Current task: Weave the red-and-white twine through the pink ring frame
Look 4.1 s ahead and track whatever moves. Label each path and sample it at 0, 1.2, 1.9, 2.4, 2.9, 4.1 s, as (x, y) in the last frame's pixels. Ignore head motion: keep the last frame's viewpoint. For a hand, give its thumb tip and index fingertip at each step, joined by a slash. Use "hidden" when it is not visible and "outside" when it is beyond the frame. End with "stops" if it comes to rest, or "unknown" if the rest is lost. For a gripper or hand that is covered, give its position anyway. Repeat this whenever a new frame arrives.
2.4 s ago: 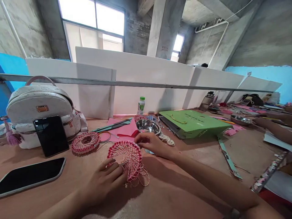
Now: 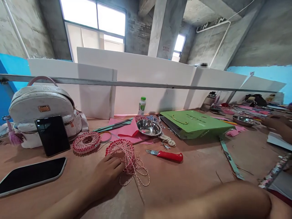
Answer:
red-and-white twine: hidden (145, 192) (127, 186) (148, 198) (132, 188) (151, 199)
left hand: (122, 170)/(123, 173) (121, 169)/(124, 169) (121, 167)/(122, 169) (125, 170)/(127, 165) (122, 167)/(124, 168) (121, 168)/(124, 168)

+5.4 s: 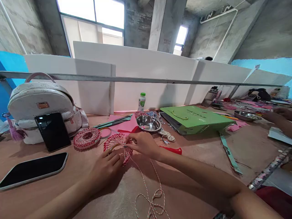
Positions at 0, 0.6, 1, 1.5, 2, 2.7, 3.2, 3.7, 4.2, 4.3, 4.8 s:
red-and-white twine: (151, 195) (148, 198) (138, 195) (151, 200) (142, 206) (151, 199) (151, 199) (150, 200) (150, 199) (151, 199) (150, 194)
left hand: (121, 161)/(124, 161) (124, 161)/(121, 164) (123, 160)/(121, 163) (123, 162)/(120, 164) (120, 163)/(122, 165) (124, 162)/(123, 164) (123, 162)/(122, 165) (122, 161)/(121, 167) (121, 161)/(122, 164) (123, 162)/(123, 163) (124, 165)/(125, 161)
right hand: (125, 145)/(127, 143) (135, 178)/(134, 176) outside (129, 156)/(130, 154) (133, 200)/(133, 200) (135, 153)/(128, 154) (130, 153)/(130, 155) (127, 161)/(128, 162) (124, 173)/(125, 169) (124, 168)/(125, 168) (133, 140)/(129, 140)

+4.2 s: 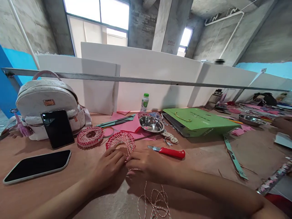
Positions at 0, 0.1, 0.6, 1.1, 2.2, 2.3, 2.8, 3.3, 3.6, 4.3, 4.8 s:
red-and-white twine: (154, 201) (154, 201) (154, 196) (153, 196) (143, 192) (145, 196) (142, 204) (141, 201) (140, 199) (142, 195) (142, 194)
left hand: (125, 161)/(125, 164) (126, 163)/(126, 163) (128, 165)/(129, 161) (122, 163)/(128, 162) (121, 158)/(125, 156) (120, 157)/(124, 155) (118, 157)/(123, 155) (119, 157)/(123, 155) (119, 155)/(123, 154) (120, 158)/(124, 156) (121, 158)/(125, 156)
right hand: (127, 173)/(129, 170) (128, 168)/(128, 168) (138, 140)/(133, 140) (135, 161)/(130, 164) (129, 160)/(128, 162) (135, 139)/(133, 143) (130, 156)/(130, 159) unknown

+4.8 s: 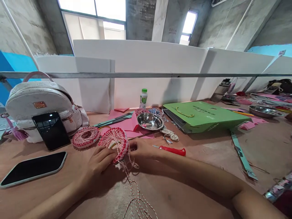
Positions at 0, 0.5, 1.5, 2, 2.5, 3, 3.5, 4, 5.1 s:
pink woven ring frame: (114, 144) (118, 151) (117, 147) (113, 143) (115, 146) stops
red-and-white twine: (136, 198) (133, 191) (133, 182) (131, 183) (131, 181) (130, 179) (129, 174) (125, 166) (130, 161)
left hand: (113, 159)/(118, 158) (111, 170)/(121, 165) (109, 166)/(119, 163) (111, 160)/(116, 157) (111, 164)/(117, 160) (112, 161)/(118, 158) (113, 165)/(119, 160) stops
right hand: (124, 158)/(123, 157) (134, 127)/(135, 129) (128, 142)/(126, 145) (123, 147)/(123, 147) (125, 154)/(122, 154) (122, 165)/(120, 162) (132, 145)/(130, 147) (130, 141)/(130, 143) (134, 135)/(137, 141)

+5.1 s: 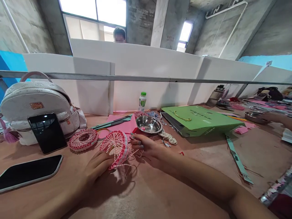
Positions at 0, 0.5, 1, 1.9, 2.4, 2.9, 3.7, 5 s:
pink woven ring frame: (115, 148) (116, 153) (115, 150) (106, 140) (104, 140) (106, 140) (109, 145) (110, 146)
red-and-white twine: (130, 164) (129, 165) (129, 165) (122, 198) (129, 198) (139, 197) (136, 202) (135, 202)
left hand: (110, 167)/(117, 165) (107, 172)/(119, 170) (108, 169)/(116, 167) (110, 153)/(111, 154) (103, 146)/(105, 147) (110, 152)/(110, 156) (112, 158)/(111, 166) (111, 164)/(114, 163)

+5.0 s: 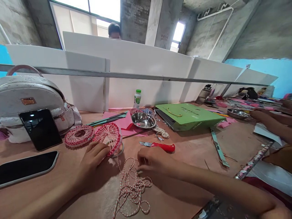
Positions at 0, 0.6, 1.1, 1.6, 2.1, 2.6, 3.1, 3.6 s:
pink woven ring frame: (108, 139) (112, 144) (114, 144) (115, 147) stops
red-and-white twine: (132, 187) (135, 185) (135, 182) (134, 178) (134, 176) (135, 173) (134, 174) (134, 181)
left hand: (109, 155)/(112, 155) (112, 160)/(117, 159) (114, 163)/(119, 159) (113, 167)/(120, 161) (114, 165)/(121, 162) (115, 165)/(121, 162) (115, 161)/(122, 160) (114, 163)/(120, 162)
right hand: (139, 169)/(141, 164) (148, 167)/(145, 167) unknown

